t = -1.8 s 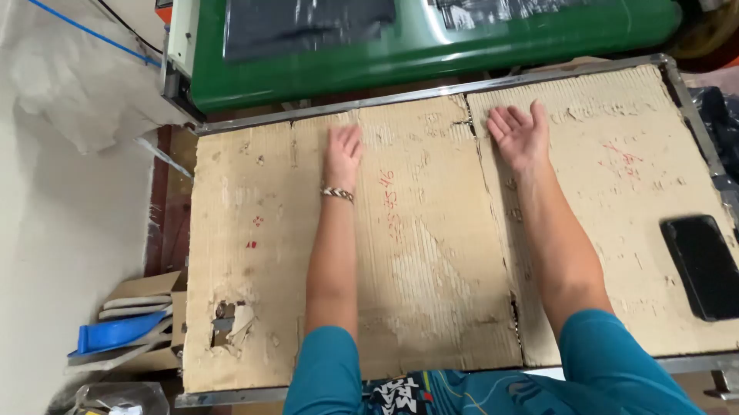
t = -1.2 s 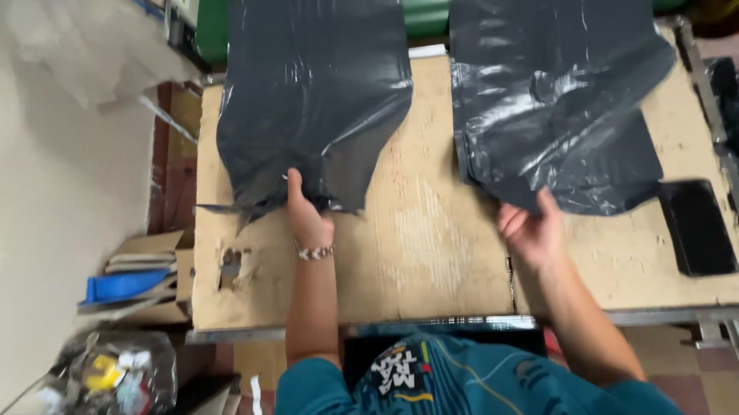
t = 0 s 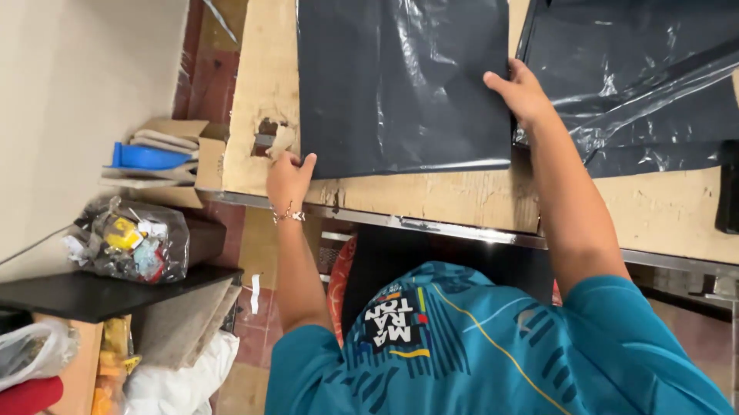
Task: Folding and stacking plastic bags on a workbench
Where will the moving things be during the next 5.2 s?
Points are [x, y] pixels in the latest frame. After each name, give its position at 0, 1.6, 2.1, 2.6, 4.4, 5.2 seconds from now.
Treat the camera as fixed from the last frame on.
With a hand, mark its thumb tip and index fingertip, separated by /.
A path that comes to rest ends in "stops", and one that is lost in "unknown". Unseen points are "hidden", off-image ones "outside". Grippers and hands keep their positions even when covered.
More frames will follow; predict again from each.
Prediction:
black plastic bag: [404, 81] [390, 134] [400, 155] [404, 158] [345, 135] [345, 135]
black plastic bag: [635, 81] [635, 81] [635, 81] [635, 81] [723, 96] [678, 100]
left hand: [312, 157]/[301, 170] [257, 79]/[305, 79] [343, 170]/[316, 136] [348, 234]/[341, 234] [551, 111]/[571, 102] outside
right hand: [486, 74]/[491, 59] [482, 111]/[481, 118] [492, 194]/[476, 167] [380, 233]/[370, 199] unknown

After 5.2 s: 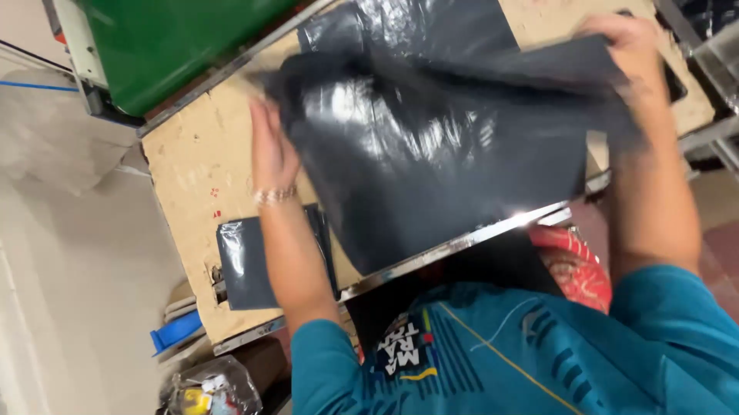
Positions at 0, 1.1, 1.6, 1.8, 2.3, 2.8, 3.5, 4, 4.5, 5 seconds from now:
black plastic bag: [445, 133] [403, 94] [426, 154] [435, 172] [435, 181] [437, 177] [486, 168] [506, 150] [326, 264] [243, 304]
left hand: [262, 109]/[288, 108] [433, 113]/[423, 93] [302, 137]/[321, 119] [343, 172]/[334, 162] [358, 206]/[360, 194] [386, 247]/[378, 243] [429, 119]/[449, 167] [465, 121]/[446, 113] [315, 257]/[290, 266] [240, 262]/[217, 274]
right hand: [571, 51]/[573, 56] outside [531, 118]/[535, 122] [549, 151]/[531, 132] [552, 129]/[539, 116] [572, 179]/[551, 179] [524, 218]/[525, 225] [558, 191]/[557, 193] [415, 221]/[413, 194] [312, 262]/[305, 228]

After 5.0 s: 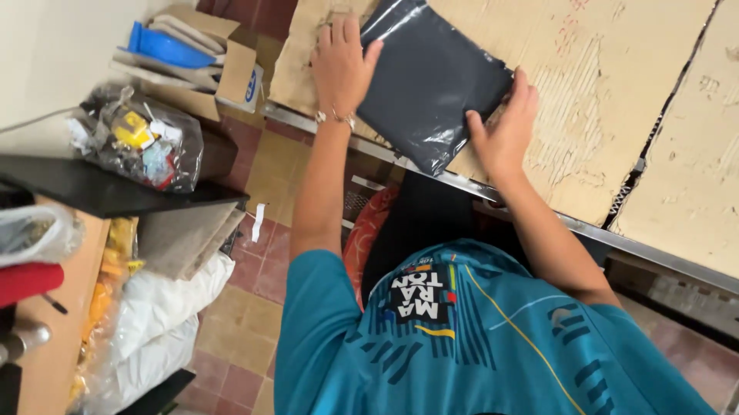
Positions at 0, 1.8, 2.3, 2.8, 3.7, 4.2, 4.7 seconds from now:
left hand: [381, 41]/[356, 27] outside [686, 207]/[698, 191] [686, 208]/[692, 190] [686, 213]/[699, 197] outside outside

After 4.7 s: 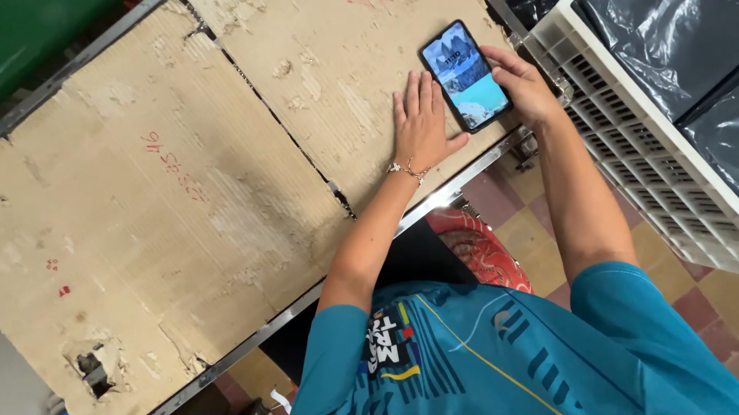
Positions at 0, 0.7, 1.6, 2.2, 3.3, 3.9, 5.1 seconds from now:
black plastic bag: hidden hidden hidden hidden outside [88, 256] [157, 235]
black plastic bag: hidden hidden hidden hidden outside [343, 155] [343, 155]
left hand: [468, 135]/[434, 81] [472, 139]/[432, 81] [466, 129]/[436, 79] [229, 115]/[223, 107] outside/[7, 106] [63, 357]/[80, 329] [149, 354]/[143, 368]
right hand: [491, 72]/[479, 51] [498, 71]/[483, 52] [503, 87]/[504, 59] [460, 127]/[455, 108] outside [294, 223]/[288, 231] [207, 158]/[200, 123]

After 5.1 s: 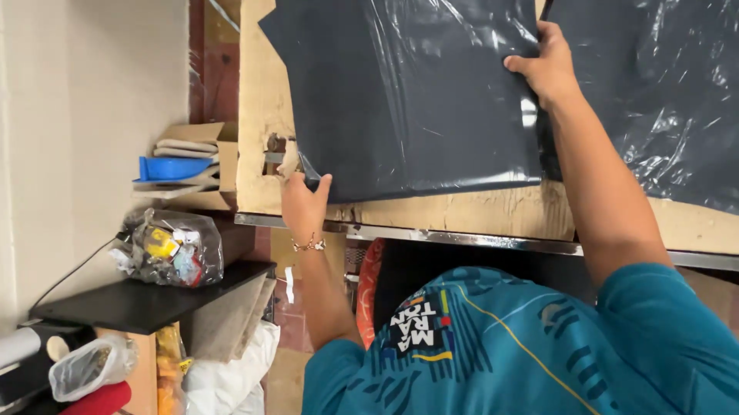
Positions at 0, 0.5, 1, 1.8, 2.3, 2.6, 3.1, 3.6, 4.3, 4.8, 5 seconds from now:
black plastic bag: [410, 92] [415, 79] [423, 113] [405, 139] [426, 182] [432, 148] [437, 156] [424, 163] [362, 124] stops
black plastic bag: [658, 98] [658, 98] [658, 98] [658, 98] [658, 98] [658, 98] [658, 98] [658, 98] [610, 98] [575, 109] [572, 115]
left hand: [324, 176]/[306, 182] [432, 94]/[411, 54] [284, 51]/[335, 45] [349, 208]/[349, 191] [390, 181]/[404, 193] [369, 145]/[356, 151] [399, 112]/[419, 89] [388, 110]/[376, 104] [569, 127]/[578, 115] [500, 154]/[521, 140] [528, 167]/[532, 155]

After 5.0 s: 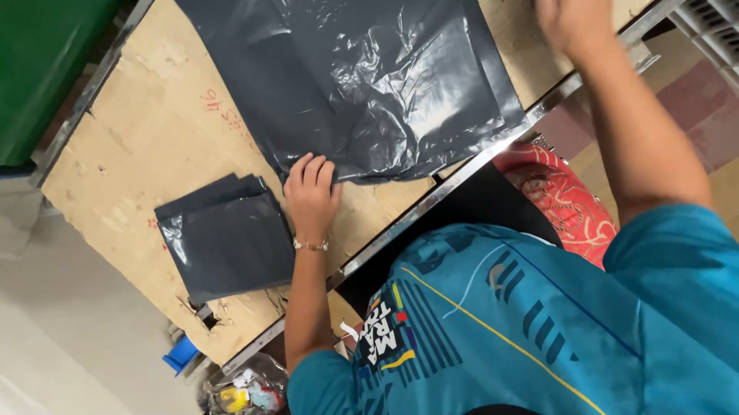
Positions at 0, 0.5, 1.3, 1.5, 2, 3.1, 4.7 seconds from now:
black smartphone: [550, 9] [550, 34] [548, 13] [548, 17] outside stops
black plastic bag: [358, 81] [363, 111] [361, 97] [361, 98] [356, 102] [457, 241] [330, 55]
left hand: [337, 174]/[331, 164] [418, 207]/[382, 159] [435, 181]/[421, 146] [430, 176]/[420, 145] [411, 160]/[427, 139] outside/[407, 414] [217, 64]/[259, 33]
right hand: [532, 31]/[514, 10] [457, 97]/[512, 54] [583, 22]/[591, 26] [586, 16]/[596, 25] [459, 96]/[500, 71] [676, 198]/[650, 169] unknown

